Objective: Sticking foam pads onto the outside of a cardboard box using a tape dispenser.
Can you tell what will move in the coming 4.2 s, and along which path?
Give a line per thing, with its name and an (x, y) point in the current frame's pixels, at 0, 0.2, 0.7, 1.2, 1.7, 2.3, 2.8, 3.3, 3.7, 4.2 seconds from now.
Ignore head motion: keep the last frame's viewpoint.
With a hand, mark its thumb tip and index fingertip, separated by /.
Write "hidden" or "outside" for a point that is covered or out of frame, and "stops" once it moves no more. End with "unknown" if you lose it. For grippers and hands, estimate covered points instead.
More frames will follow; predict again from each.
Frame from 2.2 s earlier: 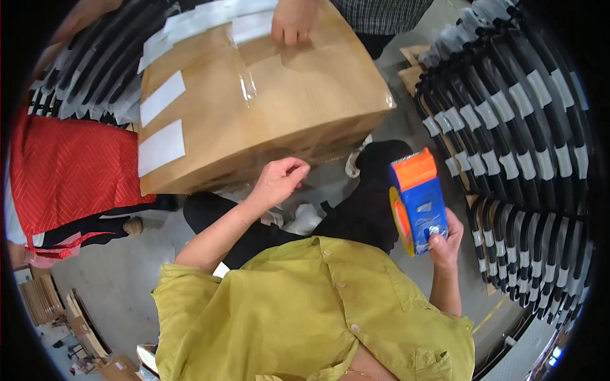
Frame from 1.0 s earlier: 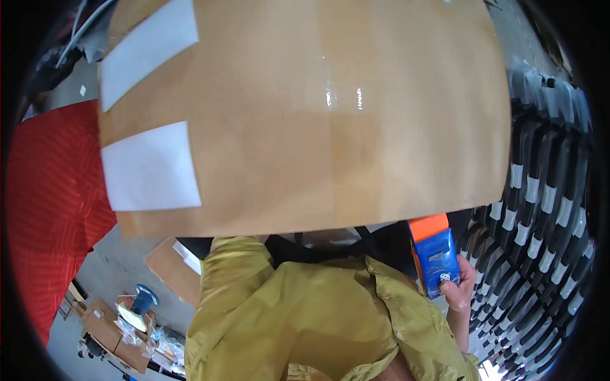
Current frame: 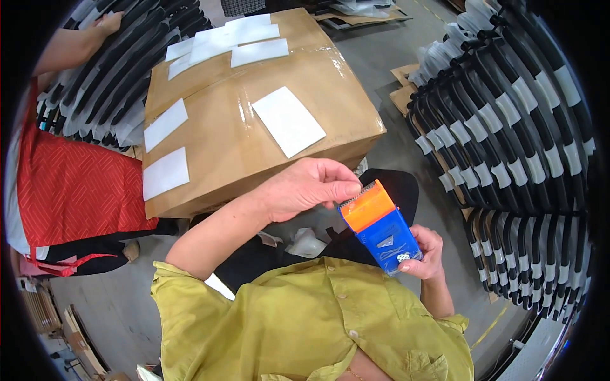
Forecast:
blue and orange tape dispenser: (379, 227) (378, 232) (363, 221) (343, 181) (340, 187) (356, 220) (364, 236) (366, 215) (352, 215) (319, 220)
white foam pad: (289, 121) (289, 121) (289, 121) (289, 121) (289, 121) (276, 124) (395, 233) (168, 97) (159, 96) (161, 96)
left hand: (354, 189)/(358, 187) (351, 192)/(353, 195) (336, 175)/(333, 184) (289, 107)/(283, 106) (257, 146)/(274, 168) (292, 137)/(300, 138) (347, 200)/(357, 184) (171, 107)/(160, 102) (152, 109)/(145, 100) (234, 305)/(218, 312)
right hand: (396, 267)/(399, 242) (394, 273)/(397, 244) (385, 265)/(385, 239) (362, 194)/(357, 189) (357, 196)/(354, 196) (374, 252)/(371, 236) (390, 201)/(380, 200) (383, 214)/(377, 218) (368, 216)/(364, 218) (329, 218)/(331, 217)

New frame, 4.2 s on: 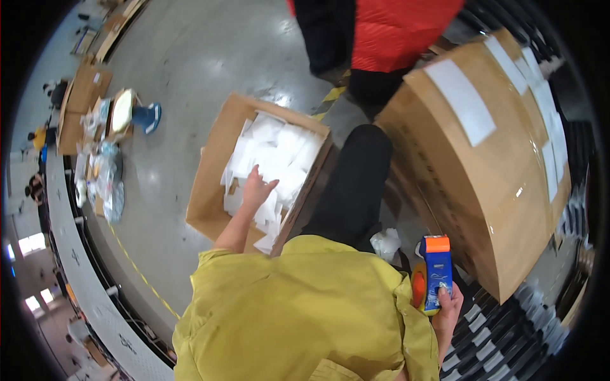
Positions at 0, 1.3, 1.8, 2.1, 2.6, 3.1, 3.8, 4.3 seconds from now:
blue and orange tape dispenser: (434, 274) (426, 253) (428, 254) (426, 255) (457, 256) (487, 265) (499, 325) (463, 318)
stack of white foam pads: hidden hidden (308, 185) (314, 186) (288, 149) (412, 293) (503, 215) (517, 152)
left hand: (277, 182)/(256, 165) (297, 193)/(285, 183) (309, 203)/(299, 179) (313, 202)/(307, 182) (285, 164)/(290, 137) (411, 292)/(437, 265) (509, 223)/(509, 204) (511, 166)/(519, 148)
right hand: (441, 288)/(437, 282) (433, 264)/(435, 265) (435, 266)/(437, 267) (432, 265)/(434, 269) (451, 292)/(461, 279) (458, 289)/(484, 292) (473, 326)/(485, 338) (446, 325)/(450, 326)

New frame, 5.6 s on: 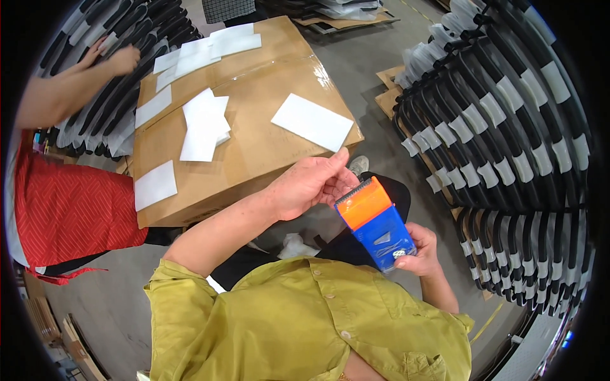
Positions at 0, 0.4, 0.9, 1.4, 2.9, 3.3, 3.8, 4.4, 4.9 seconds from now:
blue and orange tape dispenser: (376, 224) (404, 202) (377, 216) (368, 196) (372, 233) (360, 231) (363, 234) (366, 239) (334, 233)
stack of white foam pads: (204, 125) (204, 125) (204, 125) (204, 125) (204, 125) (204, 125) (200, 110) (207, 122) (207, 122)
white foam pad: (312, 121) (307, 124) (307, 124) (307, 124) (186, 109) (159, 135) (156, 139) stops
white foam pad: hidden hidden hidden hidden hidden hidden (221, 110) (299, 140) (299, 140)
left hand: (349, 163)/(355, 180) (322, 167)/(328, 133) (354, 173)/(352, 177) (301, 107)/(296, 104) (167, 140)/(161, 118) (163, 142)/(148, 137) (225, 140)/(232, 112) (347, 196)/(347, 202) (323, 181)/(318, 190)
right hand: (395, 264)/(390, 237) (422, 234)/(415, 213) (395, 253)/(392, 229) (389, 220)/(386, 210) (392, 226)/(381, 226) (376, 230)/(368, 230) (379, 241)/(372, 235) (381, 276)/(380, 253) (342, 270)/(344, 250)

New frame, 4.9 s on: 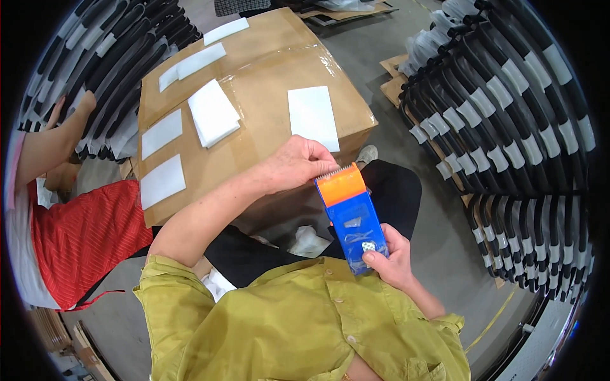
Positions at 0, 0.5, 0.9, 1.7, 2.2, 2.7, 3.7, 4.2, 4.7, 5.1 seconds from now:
blue and orange tape dispenser: (352, 218) (337, 203) (348, 208) (367, 201) (374, 216) (367, 210) (380, 223) (386, 220) (386, 227) (385, 219)
white foam pad: (313, 118) (313, 118) (313, 118) (428, 305) (157, 93) (164, 104) stops
white foam pad: hidden hidden hidden hidden hidden hidden (272, 108) (316, 113) stops
white foam pad: hidden hidden hidden hidden hidden hidden hidden (247, 108) (254, 125) (254, 125)
left hand: (339, 164)/(333, 174) (315, 102)/(315, 91) (276, 128)/(281, 150) (378, 263)/(394, 257) (141, 113)/(141, 98) (208, 107)/(201, 101) (294, 132)/(292, 125) (303, 107)/(298, 102) (381, 177)/(378, 186) (365, 166)/(370, 181)
right hand: (363, 256)/(363, 236) (347, 225)/(342, 221) (363, 224)/(357, 222) (390, 214)/(377, 217) (390, 211)/(382, 214) (381, 207)/(375, 211) (394, 229)/(384, 226) (402, 236)/(393, 229) (401, 264)/(401, 239) (405, 258)/(402, 233)

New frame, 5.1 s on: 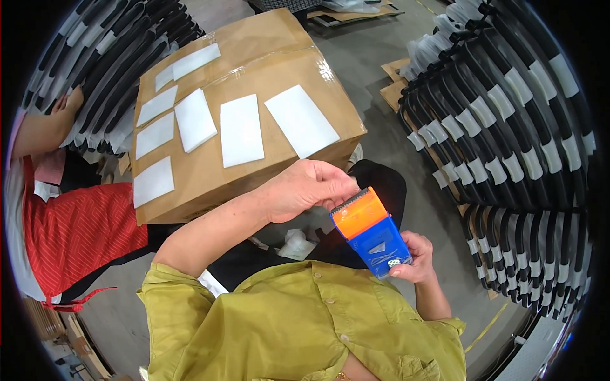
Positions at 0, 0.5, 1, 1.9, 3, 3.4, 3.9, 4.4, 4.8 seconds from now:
blue and orange tape dispenser: (371, 233) (369, 234) (366, 242) (344, 194) (360, 230) (373, 225) (368, 220) (360, 224) (354, 240)
white foam pad: (301, 121) (301, 121) (301, 121) (301, 121) (296, 120) (367, 160) (234, 68) (226, 68) (226, 68)
white foam pad: (242, 130) (242, 130) (242, 130) (242, 130) (242, 130) (242, 130) (242, 130) (242, 133) (262, 138)
left hand: (350, 180)/(355, 195) (346, 192)/(355, 191) (341, 191)/(348, 198) (299, 108)/(298, 105) (316, 140)/(319, 141) (315, 153)/(325, 123) (234, 81)/(218, 83) (262, 178)/(257, 149) (319, 186)/(321, 189)
right hand: (388, 275)/(388, 248) (386, 274)/(387, 246) (388, 284)/(386, 251) (359, 211)/(357, 206) (376, 257)/(373, 244) (394, 219)/(383, 219) (383, 221)/(374, 223) (378, 230)/(367, 227) (371, 277)/(370, 254)

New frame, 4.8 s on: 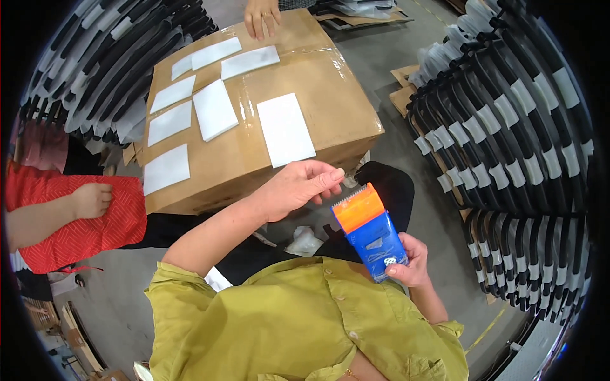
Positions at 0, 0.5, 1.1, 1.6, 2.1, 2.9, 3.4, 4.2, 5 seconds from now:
blue and orange tape dispenser: (370, 232) (344, 232) (318, 202) (330, 215) (341, 215) (345, 220) (347, 220) (384, 228) (340, 199)
stack of white foam pads: (214, 110) (214, 110) (214, 110) (214, 110) (214, 110) (214, 110) (214, 107) (240, 116) (240, 116)
white foam pad: (286, 130) (286, 130) (286, 130) (284, 134) (387, 301) (159, 177) stops
left hand: (341, 178)/(341, 182) (291, 128)/(286, 127) (259, 103)/(252, 100) (302, 154)/(304, 152) (335, 271)/(346, 264) (204, 145)/(195, 133) (223, 124)/(218, 118) (349, 165)/(338, 168) (297, 92)/(292, 79)
right hand: (386, 268)/(384, 247) (358, 269)/(357, 249) (332, 211)/(327, 212) (345, 241)/(345, 232) (363, 222)/(355, 225) (357, 221)/(352, 223) (361, 227)/(357, 229) (400, 263)/(396, 245) (352, 208)/(346, 208)

